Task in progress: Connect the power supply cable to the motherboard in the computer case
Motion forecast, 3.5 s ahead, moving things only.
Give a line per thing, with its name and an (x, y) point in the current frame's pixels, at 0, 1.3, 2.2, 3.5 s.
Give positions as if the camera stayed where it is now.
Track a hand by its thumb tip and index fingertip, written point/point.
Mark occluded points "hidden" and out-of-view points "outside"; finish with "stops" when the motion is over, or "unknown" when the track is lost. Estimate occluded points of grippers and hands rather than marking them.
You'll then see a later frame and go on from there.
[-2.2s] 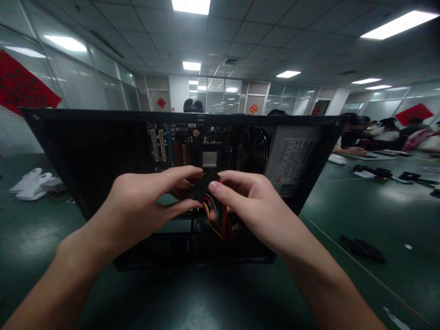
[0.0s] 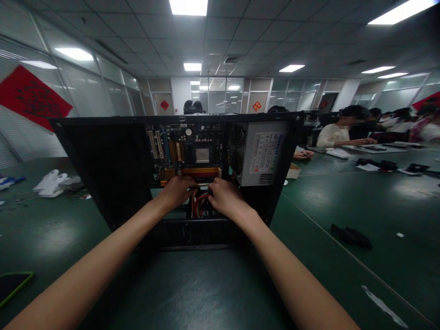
right hand: (211, 195)/(210, 193) (207, 187)/(202, 187) (212, 187)/(208, 186) (211, 187)/(214, 190)

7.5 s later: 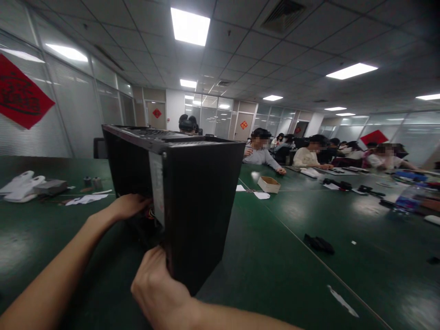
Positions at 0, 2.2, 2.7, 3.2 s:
black computer case: (179, 206) (183, 189) (189, 185) (189, 186)
multicolored power supply cable bundle: (149, 214) (198, 207) stops
right hand: (137, 270)/(154, 260) (216, 225)/(226, 227) stops

